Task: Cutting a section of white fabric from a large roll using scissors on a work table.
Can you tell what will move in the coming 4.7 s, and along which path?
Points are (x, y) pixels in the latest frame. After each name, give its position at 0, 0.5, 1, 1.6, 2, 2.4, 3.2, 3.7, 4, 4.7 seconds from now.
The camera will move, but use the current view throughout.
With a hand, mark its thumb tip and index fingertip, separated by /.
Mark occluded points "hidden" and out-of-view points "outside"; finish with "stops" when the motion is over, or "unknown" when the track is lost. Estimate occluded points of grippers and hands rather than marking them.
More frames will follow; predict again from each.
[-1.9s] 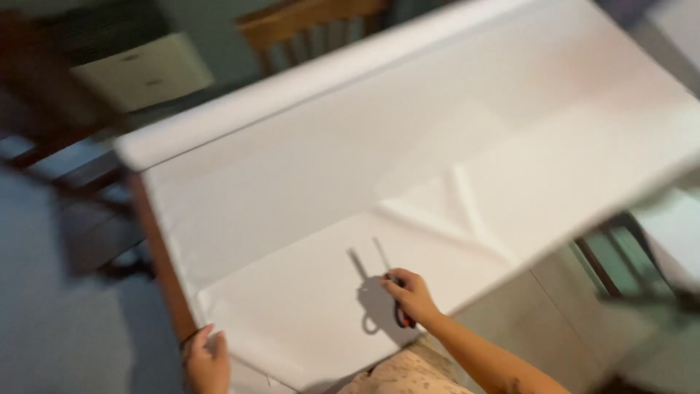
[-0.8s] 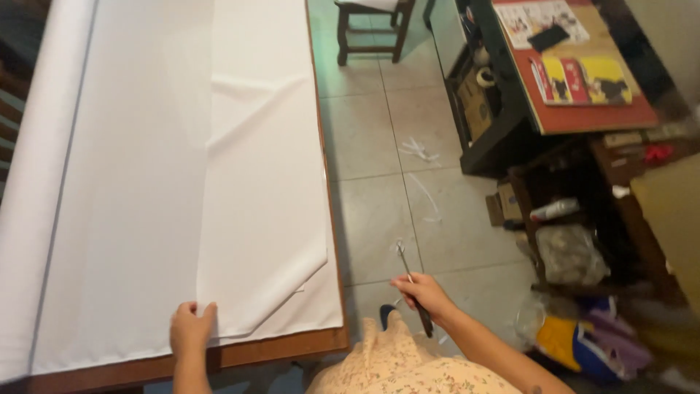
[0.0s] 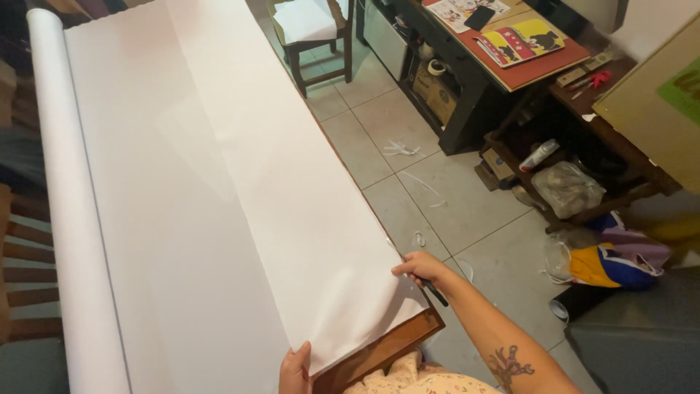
black and red scissors: (420, 278) (434, 300) (432, 297) (434, 300) (426, 296) (424, 296) (378, 353) (368, 383) outside outside
long white fabric strip: (279, 153) (284, 155) (294, 152) (296, 174) (294, 179) (293, 181) (273, 158) stops
left hand: (308, 341)/(312, 334) (313, 354)/(309, 367) (315, 356)/(314, 372) (319, 358)/(320, 379) (312, 363)/(313, 378) (312, 364)/(312, 377) (360, 332)/(385, 322) (336, 356)/(365, 350) outside/(344, 374) (312, 377)/(307, 370)
right hand: (394, 271)/(401, 272) (407, 288)/(422, 292) (416, 294)/(427, 299) (416, 299)/(434, 304) (418, 298)/(429, 299) (419, 299)/(429, 297) (388, 372)/(372, 336) outside/(394, 386) outside outside

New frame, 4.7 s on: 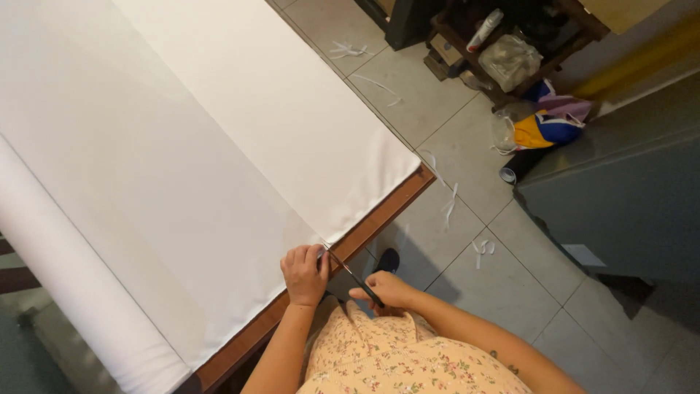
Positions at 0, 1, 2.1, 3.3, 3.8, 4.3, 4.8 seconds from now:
black and red scissors: (357, 279) (344, 268) (333, 260) (317, 238) (311, 233) (306, 227) (300, 223)
left hand: (327, 254)/(321, 249) (324, 253)/(324, 253) (321, 257)/(320, 257) (314, 252)/(317, 257) (315, 255)/(313, 260) stops
right hand: (350, 293)/(368, 300) (344, 289)/(362, 297) (339, 279)/(351, 294) (308, 256)/(337, 268) (304, 251)/(325, 264) (301, 246)/(321, 260) (295, 244)/(312, 257)

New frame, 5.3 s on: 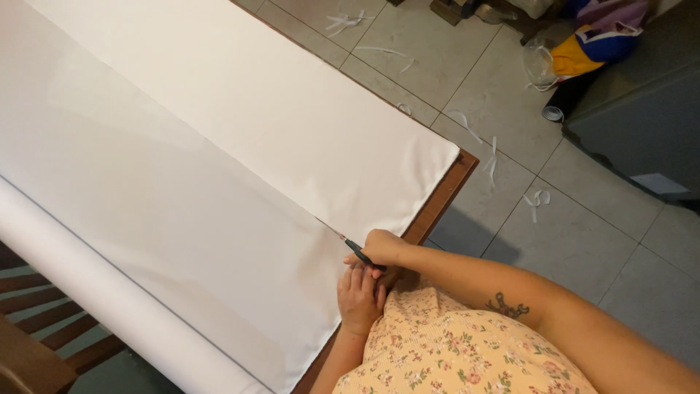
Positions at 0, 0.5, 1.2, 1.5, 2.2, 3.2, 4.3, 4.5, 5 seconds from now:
black and red scissors: (350, 243) (346, 242) (332, 230) (322, 223) (306, 212) (290, 201) (262, 184) (254, 178) (246, 170)
left hand: (383, 281)/(373, 267) (385, 276)/(368, 243) (391, 280)/(370, 259) (390, 279)/(370, 253) (388, 278)/(367, 244) (387, 274)/(366, 238) (383, 275)/(366, 240) (384, 275)/(367, 240) (383, 276)/(373, 246)
right hand: (345, 273)/(370, 274) (343, 266)/(365, 271) (326, 251)/(352, 260) (313, 247)/(345, 255) (296, 233)/(330, 236) (285, 221)/(311, 226) (256, 201)/(282, 204) (245, 197)/(276, 203) (239, 189)/(267, 191)

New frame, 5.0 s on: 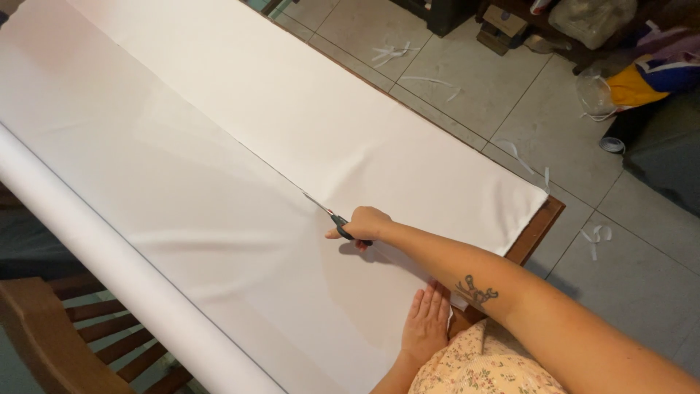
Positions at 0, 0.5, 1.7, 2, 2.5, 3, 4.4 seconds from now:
black and red scissors: (335, 218) (327, 210) (296, 193) (288, 187) (280, 180) (279, 179) (290, 188)
left hand: (460, 328)/(446, 293) (451, 322)/(449, 292) (446, 314)/(450, 291) (454, 312)/(449, 289) (442, 309)/(450, 289) (442, 306)/(447, 290) (388, 257)/(368, 229)
right hand: (328, 237)/(355, 239) (322, 228)/(348, 231) (284, 209)/(314, 210) (282, 204)/(308, 207) (272, 197)/(298, 199) (268, 194)/(295, 200) (278, 202)/(303, 205)

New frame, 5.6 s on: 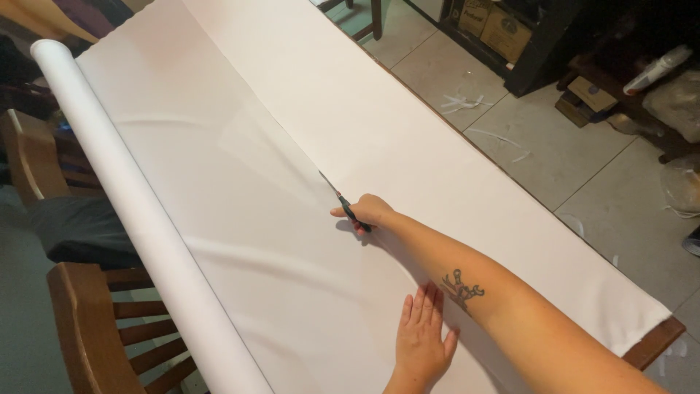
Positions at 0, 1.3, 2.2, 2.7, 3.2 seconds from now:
black and red scissors: (343, 202) (323, 184) (315, 175) (308, 167) (302, 159)
right hand: (333, 214)/(357, 220) (314, 196)/(335, 202) (305, 185)/(326, 190) (298, 178)/(320, 182) (290, 170)/(314, 176)

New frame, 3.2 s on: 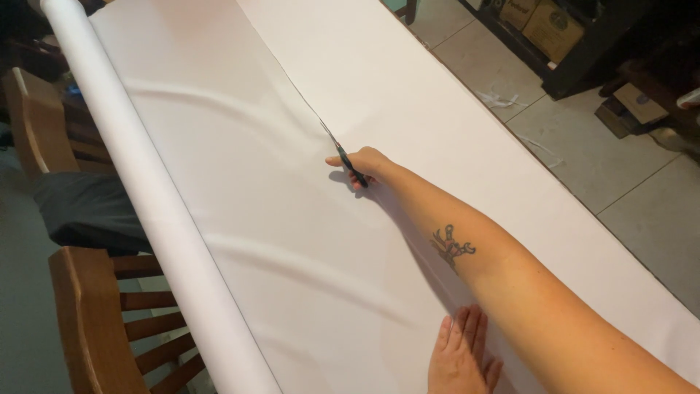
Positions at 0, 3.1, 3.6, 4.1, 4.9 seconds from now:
black and red scissors: (342, 153) (532, 4) (400, 117) (374, 163) (358, 153)
left hand: (500, 364)/(483, 315) (507, 228)/(486, 236) (388, 174)/(366, 184) (389, 177)/(368, 185) (399, 185)/(371, 197)
right hand: (328, 165)/(353, 173) (538, 16)/(551, 31) (398, 120)/(421, 136) (361, 166)/(388, 186) (346, 163)/(368, 176)

